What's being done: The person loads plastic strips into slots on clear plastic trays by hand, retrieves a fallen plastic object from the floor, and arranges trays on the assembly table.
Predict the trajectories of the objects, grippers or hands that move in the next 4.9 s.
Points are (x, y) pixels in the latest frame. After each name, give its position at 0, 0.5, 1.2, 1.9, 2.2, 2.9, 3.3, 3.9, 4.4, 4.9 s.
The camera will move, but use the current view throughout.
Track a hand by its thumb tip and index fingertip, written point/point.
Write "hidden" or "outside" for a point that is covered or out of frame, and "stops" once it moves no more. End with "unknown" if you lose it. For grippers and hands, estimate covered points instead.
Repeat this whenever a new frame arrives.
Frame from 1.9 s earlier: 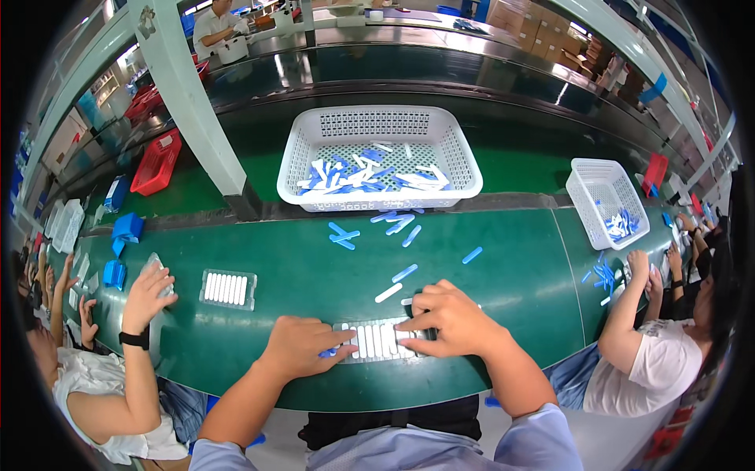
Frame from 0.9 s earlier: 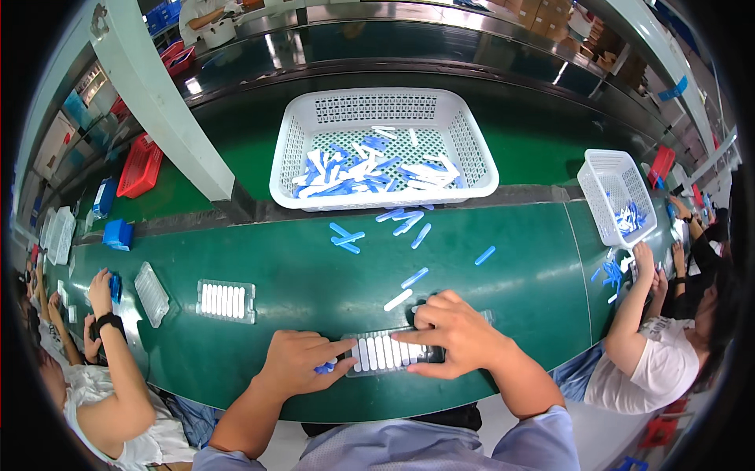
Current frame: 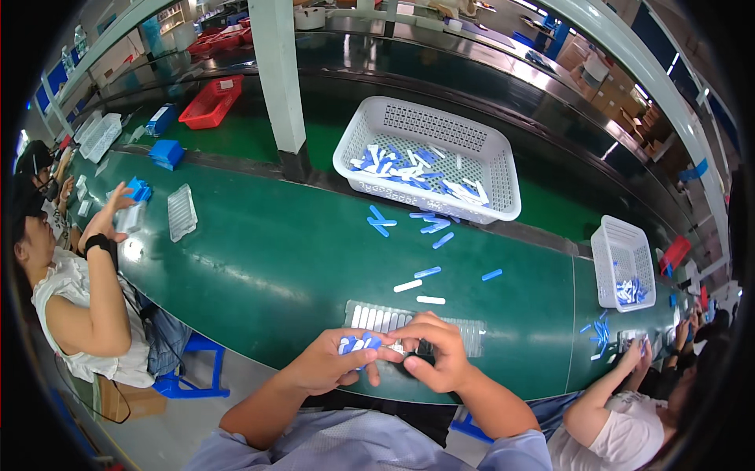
bunch of blue and white plastic strips: (359, 344) (364, 352) (376, 339) (376, 338) (385, 354) (389, 357) (392, 353) (395, 354) (390, 351) (399, 356)
left hand: (377, 351)/(391, 340) (383, 361)/(394, 352) (385, 352)/(399, 336) (392, 346)/(405, 334) (407, 365)/(419, 356) (402, 367)/(417, 352) (408, 361)/(423, 355) (418, 357)/(420, 358) (409, 353)/(411, 353) (415, 357)/(419, 355)
right hand: (399, 364)/(394, 337) (434, 312)/(432, 314) (427, 338)/(427, 317) (445, 339)/(449, 317) (468, 330)/(467, 328) (444, 340)/(442, 321) (438, 356)/(438, 345) (445, 347)/(445, 345) (469, 339)/(474, 338) (446, 346)/(447, 334)

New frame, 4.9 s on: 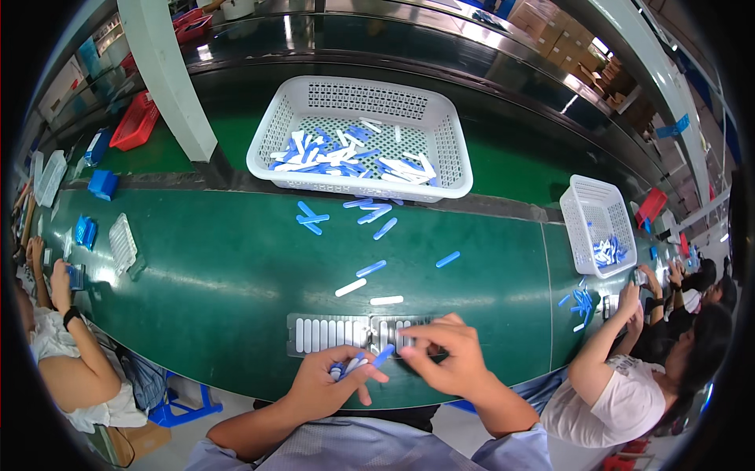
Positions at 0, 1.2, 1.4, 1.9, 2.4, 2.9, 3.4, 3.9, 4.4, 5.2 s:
bunch of blue and white plastic strips: (354, 365) (329, 362) (331, 368) (359, 382) (363, 380) (365, 376) (359, 368) (366, 373) (354, 364) (389, 372)
left hand: (371, 365)/(376, 361) (349, 367)/(368, 355) (346, 381)/(368, 354) (371, 390)/(390, 359) (371, 379)/(393, 372) (379, 379)/(390, 370) (372, 373)/(380, 367) (385, 376)/(392, 373) (367, 367)/(375, 368) (395, 379)/(403, 355)
right hand: (403, 349)/(402, 337) (431, 340)/(434, 333) (424, 368)/(424, 345) (386, 385)/(384, 376) (408, 378)/(396, 370) (392, 375)/(392, 360) (437, 342)/(437, 338) (399, 368)/(401, 356) (432, 362)/(439, 346) (438, 349)/(447, 343)

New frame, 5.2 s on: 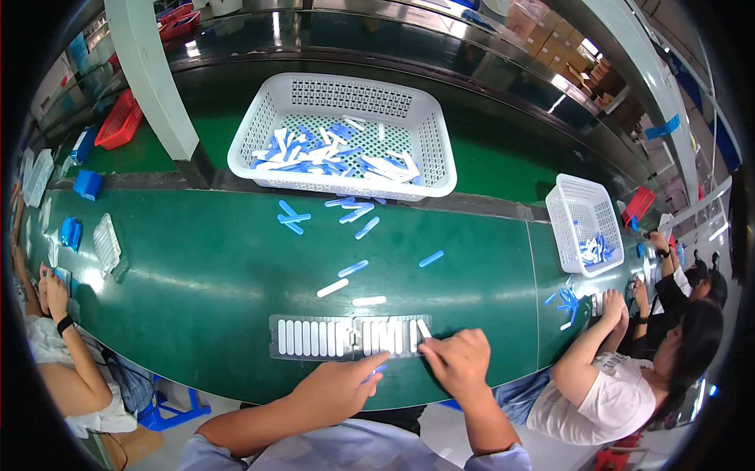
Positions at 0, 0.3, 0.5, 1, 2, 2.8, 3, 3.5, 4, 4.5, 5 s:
bunch of blue and white plastic strips: (374, 373) (402, 372) (388, 382) (349, 405) (179, 360) (169, 302) (174, 296) (177, 307) (153, 368) (136, 346) (136, 344)
clear slotted plastic tray: (311, 337) (311, 337) (311, 337) (311, 337) (135, 309) (114, 303) stops
clear slotted plastic tray: (393, 336) (393, 336) (393, 336) (391, 339) (195, 316) (233, 336) (232, 346) (231, 351) (184, 320) (155, 314) (155, 314)
clear slotted plastic tray: (106, 244) (106, 244) (106, 244) (106, 244) (106, 244) (106, 244) (106, 244) (106, 244) (106, 244) (106, 244) (125, 244)
left hand: (380, 380)/(388, 356) (401, 382)/(403, 347) (392, 393)/(402, 352) (361, 412)/(372, 402) (198, 359)/(198, 349) (221, 339)/(198, 279) (221, 315)/(207, 281) (219, 313)/(210, 295) (168, 351)/(162, 350) (138, 323)/(137, 327) (141, 323)/(139, 325)
right hand: (423, 349)/(432, 343) (418, 364)/(424, 348) (420, 361)/(426, 346) (417, 359)/(426, 319) (236, 338)/(218, 285) (264, 356)/(220, 321) (257, 356)/(222, 332) (264, 362)/(223, 332) (215, 317)/(184, 301) (151, 318)/(119, 265) (116, 249)/(115, 223)

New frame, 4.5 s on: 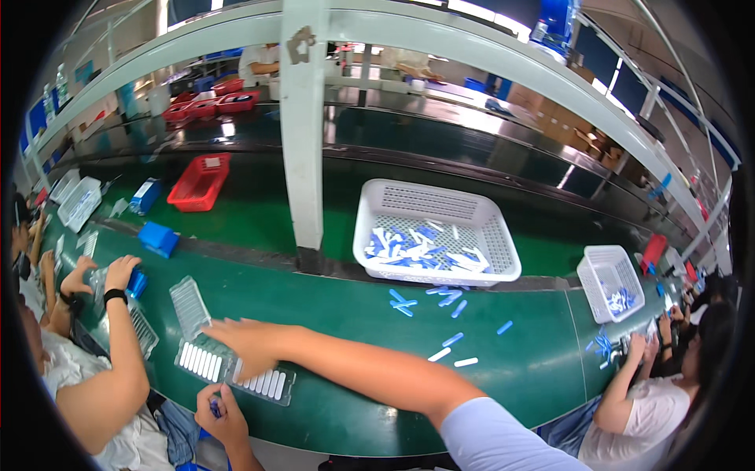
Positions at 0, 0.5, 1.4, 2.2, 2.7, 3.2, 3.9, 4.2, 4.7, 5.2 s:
bunch of blue and white plastic strips: (217, 407) (217, 405) (229, 412) (366, 404) (396, 436) (406, 447) (389, 434) (336, 426) (334, 426) (321, 423)
clear slotted plastic tray: (189, 307) (196, 307) (388, 410) (404, 405) stops
clear slotted plastic tray: hidden hidden (393, 409) (459, 405) (470, 401) stops
left hand: (222, 386)/(221, 390) (225, 386)/(223, 388) (248, 391)/(239, 387) (392, 428)/(379, 390) (410, 422)/(412, 423) (417, 426)/(425, 419) (414, 440)/(427, 426) (360, 429)/(371, 413) (352, 433)/(371, 411) (347, 428)/(357, 413)
right hand: (245, 383)/(206, 328) (185, 309)/(186, 283) (410, 422)/(382, 400) (448, 421)/(438, 397) (421, 470)/(413, 427) (411, 457)/(402, 427) (412, 428)/(405, 414) (405, 408)/(403, 402) (405, 421)/(392, 402) (413, 405)/(406, 400)

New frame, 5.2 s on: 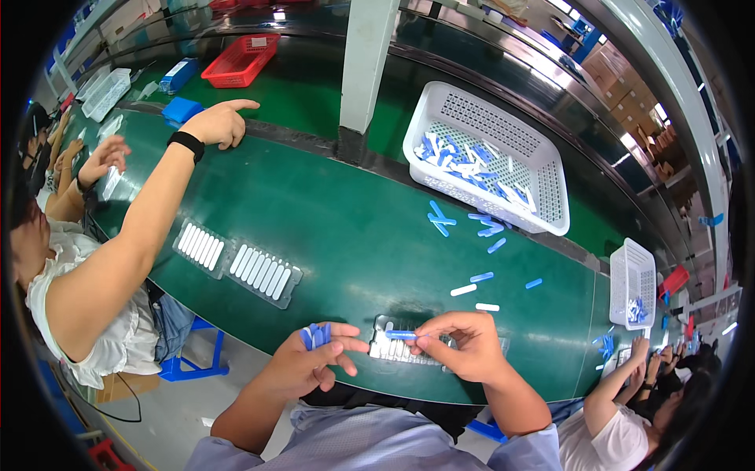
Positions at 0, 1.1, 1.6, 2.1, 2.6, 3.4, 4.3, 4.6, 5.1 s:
bunch of blue and white plastic strips: (315, 337) (362, 371) (342, 358) (359, 370) (368, 360) (372, 360) (386, 381) (356, 348) (363, 364)
left hand: (341, 349)/(356, 332) (380, 381)/(406, 376) (351, 363)/(383, 352) (374, 377)/(405, 370) (390, 366)/(402, 358) (389, 364)/(405, 358) (377, 385)/(395, 349) (375, 361)/(389, 339) (374, 376)/(404, 352)
right hand: (421, 340)/(416, 332) (406, 357)/(403, 351) (403, 337)/(402, 316) (435, 329)/(433, 329) (441, 325)/(437, 326) (410, 354)/(409, 342) (426, 349)/(432, 347) (415, 379)/(414, 361) (428, 373)/(426, 350)

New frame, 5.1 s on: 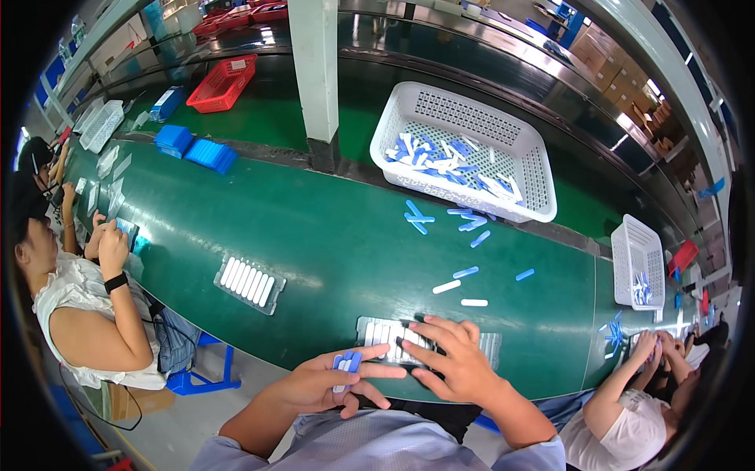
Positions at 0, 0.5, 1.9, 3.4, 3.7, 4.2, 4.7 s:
bunch of blue and white plastic strips: (347, 365) (370, 373) (361, 371) (365, 367) (379, 374) (358, 364) (391, 381)
left hand: (356, 376)/(389, 352) (382, 380)/(412, 369) (371, 372)/(381, 358) (378, 365)/(409, 357) (397, 382)/(423, 372) (377, 386)/(399, 357) (408, 397)/(432, 378)
right hand: (416, 373)/(412, 349) (418, 350)/(417, 343) (439, 341)/(440, 336) (417, 378)/(418, 359) (409, 374)/(402, 359) (427, 363)/(430, 351) (415, 377)/(413, 367)

